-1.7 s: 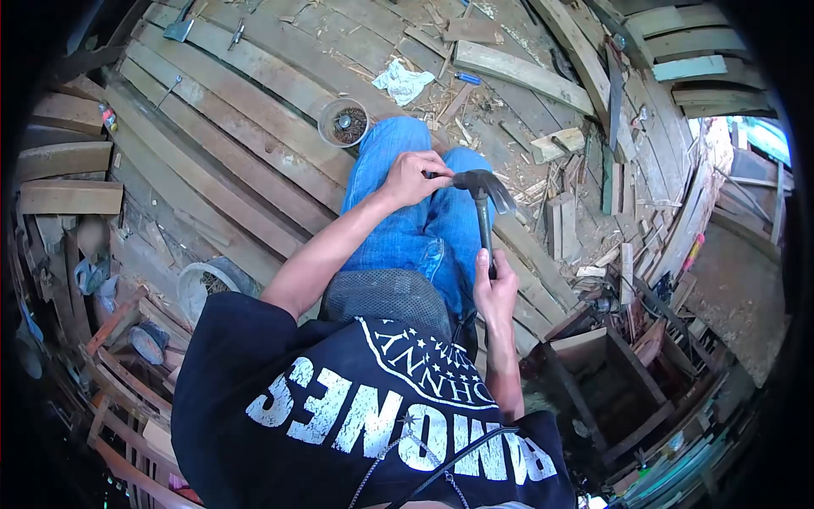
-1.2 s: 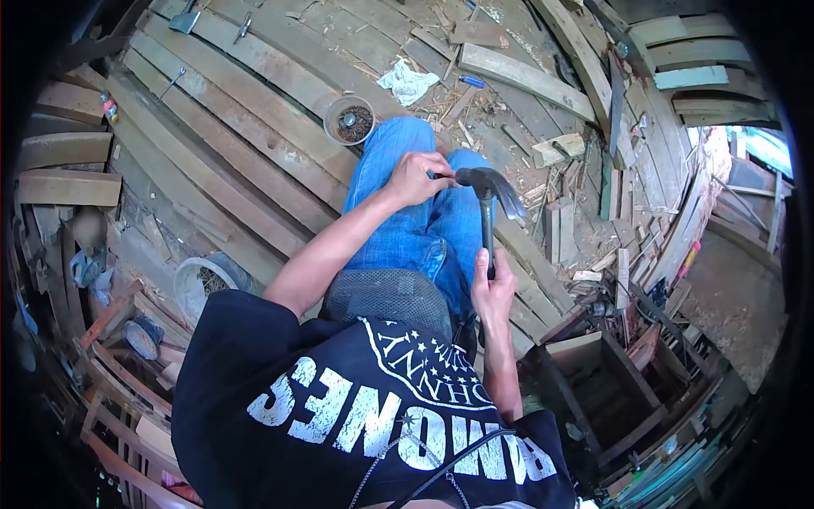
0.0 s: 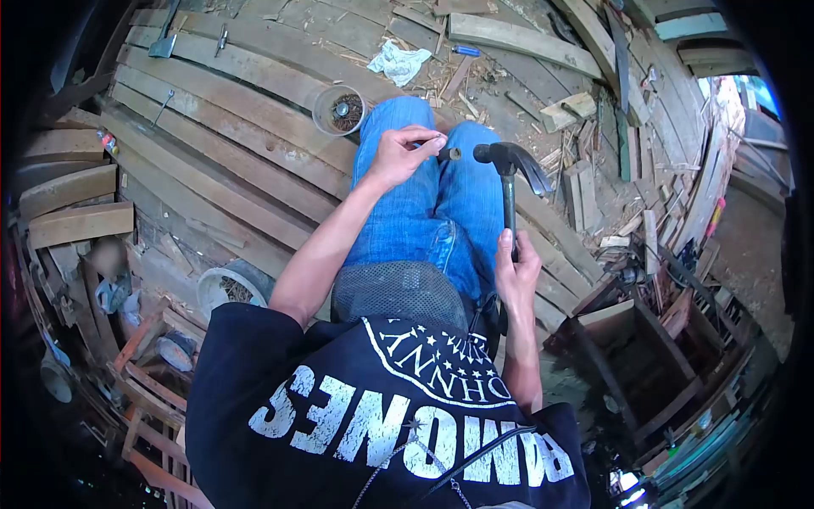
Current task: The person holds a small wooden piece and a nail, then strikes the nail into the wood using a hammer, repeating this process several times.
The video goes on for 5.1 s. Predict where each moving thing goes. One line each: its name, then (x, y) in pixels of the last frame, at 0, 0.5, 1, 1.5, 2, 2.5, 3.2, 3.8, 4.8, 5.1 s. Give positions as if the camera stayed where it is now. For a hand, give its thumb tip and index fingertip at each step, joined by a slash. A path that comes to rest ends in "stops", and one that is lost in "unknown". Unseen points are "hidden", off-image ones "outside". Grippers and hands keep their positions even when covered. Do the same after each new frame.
claw hammer: (507, 176) (509, 181) (507, 180) (507, 175) (506, 179) (506, 178) (503, 183) (493, 187) (510, 183) (506, 181)
small metal nail: (439, 140) (439, 140) (442, 139) (454, 146) (454, 153) (455, 154) stops
left hand: (440, 144)/(443, 138) (438, 140)/(443, 135) (441, 144)/(442, 134) (451, 152)/(455, 143) (452, 157)/(456, 148) (451, 160)/(457, 149) (457, 159)/(464, 150) (453, 158)/(460, 150) stops
right hand: (503, 231)/(501, 244) (503, 232)/(499, 245) (504, 224)/(504, 239) (507, 212)/(504, 225) (509, 217)/(507, 231) (506, 217)/(504, 230) (505, 221)/(504, 232) (505, 230)/(510, 229) (509, 232)/(512, 238) (507, 230)/(512, 235)

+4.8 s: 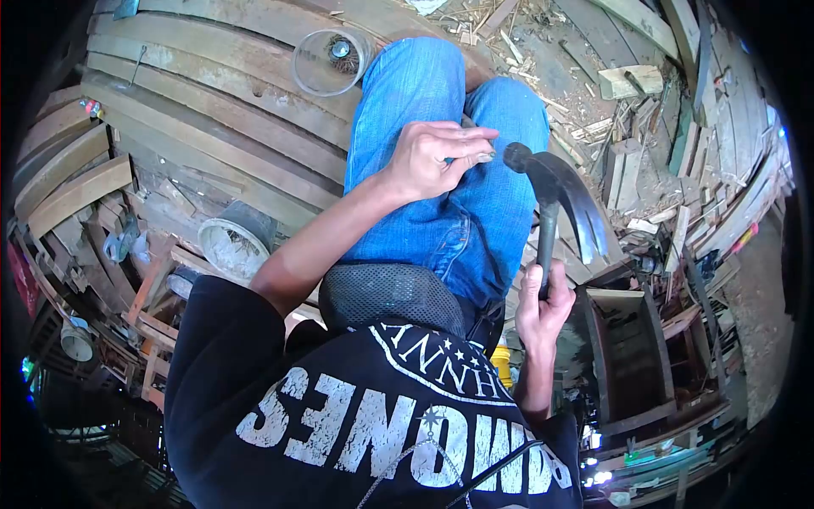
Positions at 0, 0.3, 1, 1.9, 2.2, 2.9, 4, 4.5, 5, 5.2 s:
claw hammer: (548, 197) (542, 198) (542, 201) (533, 205) (532, 206) (557, 204) (570, 196) (562, 195) stops
small metal nail: (488, 153) (487, 155) (486, 157) (485, 157) (487, 157) (489, 161) (509, 147) (515, 150) (504, 146) (503, 145)
left hand: (478, 157)/(488, 148) (478, 157)/(487, 149) (478, 156)/(490, 150) (474, 155)/(489, 152) (482, 159)/(490, 156) (486, 169)/(499, 148) (507, 161)/(518, 136) (512, 160)/(514, 149) (502, 157)/(516, 136) (500, 155)/(516, 134)

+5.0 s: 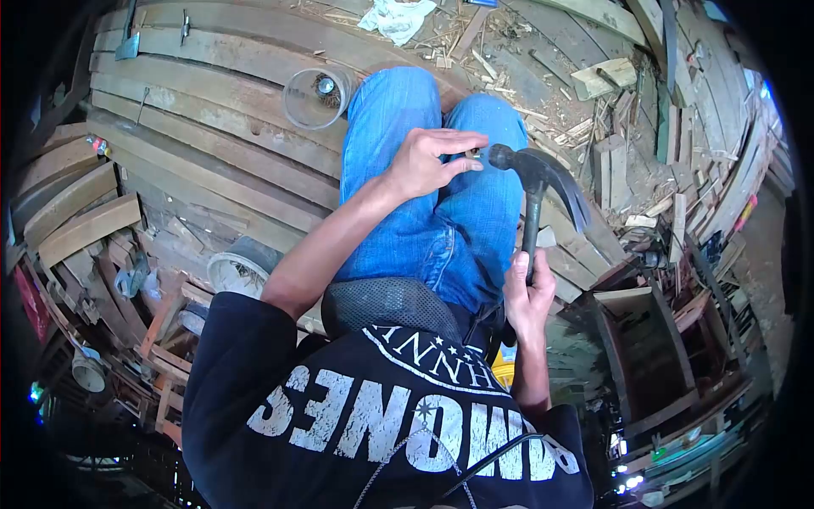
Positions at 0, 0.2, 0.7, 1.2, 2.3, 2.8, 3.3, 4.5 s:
claw hammer: (534, 192) (533, 191) (526, 188) (537, 193) (540, 192) (518, 196) stops
left hand: (475, 165)/(484, 144) (473, 164)/(484, 142) (478, 164)/(485, 144) (478, 164)/(484, 146) (474, 165)/(480, 158) stops
right hand: (516, 253)/(514, 268) (517, 253)/(515, 269) (513, 251)/(509, 267) (522, 253)/(512, 266) (525, 252)/(517, 266) (514, 259)/(516, 270) (508, 265)/(514, 269) (503, 262)/(511, 261)

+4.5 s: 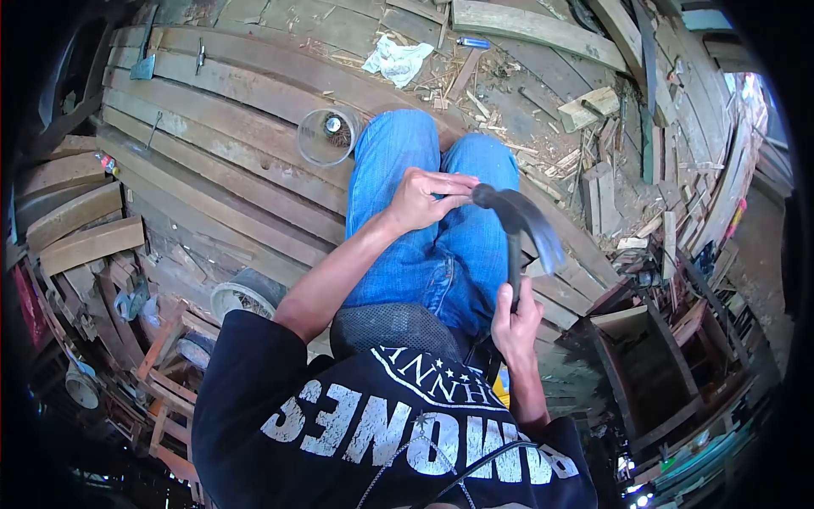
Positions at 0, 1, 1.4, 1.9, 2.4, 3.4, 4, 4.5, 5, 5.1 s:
claw hammer: (513, 228) (499, 230) (505, 231) (499, 231) (522, 231) (552, 240) (532, 220) (506, 214) (512, 224) (517, 227)
small metal nail: (468, 195) (458, 197) (467, 198) (462, 199) (472, 199) (467, 192) (463, 178) (461, 181) (463, 187) (463, 188)
left hand: (463, 198)/(472, 193) (463, 199)/(474, 192) (468, 198)/(475, 189) (465, 201)/(474, 193) (467, 200)/(476, 194) (466, 206)/(473, 181) (468, 187)/(474, 171) (465, 189)/(472, 171) (459, 195)/(471, 179) (459, 195)/(471, 177)
right hand: (500, 285)/(507, 284) (499, 286)/(509, 284) (501, 290)/(512, 280) (497, 285)/(506, 284) (505, 286)/(513, 283) (521, 287)/(515, 301) (535, 253)/(521, 279) (520, 244)/(515, 278) (519, 256)/(513, 292) (520, 259)/(515, 293)

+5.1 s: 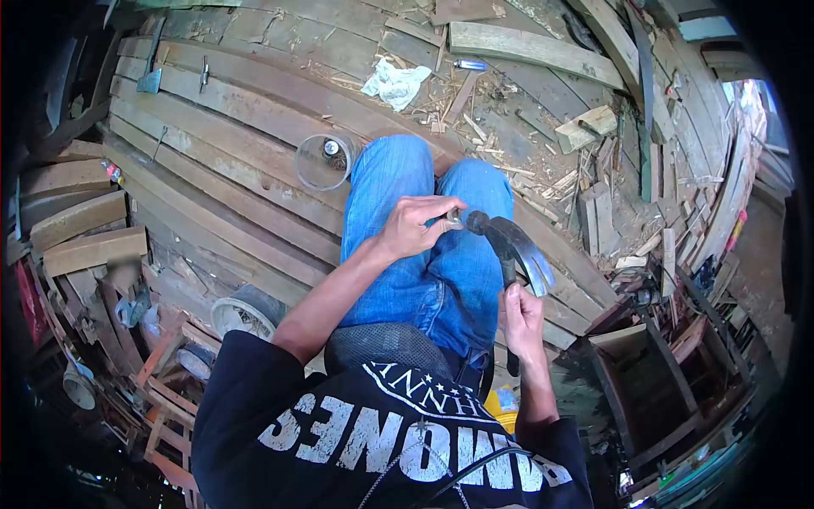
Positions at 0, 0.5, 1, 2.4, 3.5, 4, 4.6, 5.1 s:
claw hammer: (506, 253) (508, 260) (529, 260) (490, 246) (490, 234) stops
small metal nail: (453, 215) (445, 236) (468, 237) (447, 203) stops
left hand: (450, 222)/(461, 205) (449, 243)/(457, 225) (467, 242)/(474, 221) (445, 207)/(456, 188) (447, 205)/(453, 194) stops
right hand: (509, 285)/(504, 318) (510, 290)/(505, 320) (529, 291)/(518, 318) (491, 281)/(486, 305) (498, 271)/(494, 297) stops

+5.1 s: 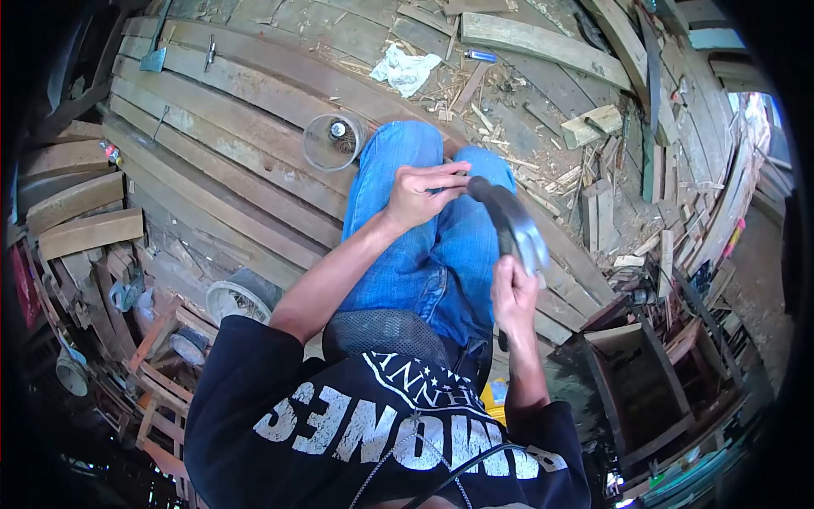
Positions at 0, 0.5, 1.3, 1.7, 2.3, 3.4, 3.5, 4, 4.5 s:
claw hammer: (504, 221) (506, 217) (533, 197) (552, 213) (538, 163) (552, 296) (553, 306) (540, 350) (548, 338)
left hand: (459, 190)/(466, 180) (458, 185)/(463, 174) (471, 208)/(477, 195) (474, 200)/(481, 189) (474, 181)/(487, 154) (451, 231)/(463, 211) (447, 230)/(458, 211) (457, 231)/(464, 208) (457, 232)/(464, 215)
right hand: (506, 263)/(500, 285) (508, 254)/(501, 283) (525, 250)/(511, 258) (540, 260)/(526, 266) (546, 198)/(537, 210) (549, 328)/(541, 337) (543, 337)/(538, 341) (528, 375)/(532, 369) (532, 363)/(531, 360)

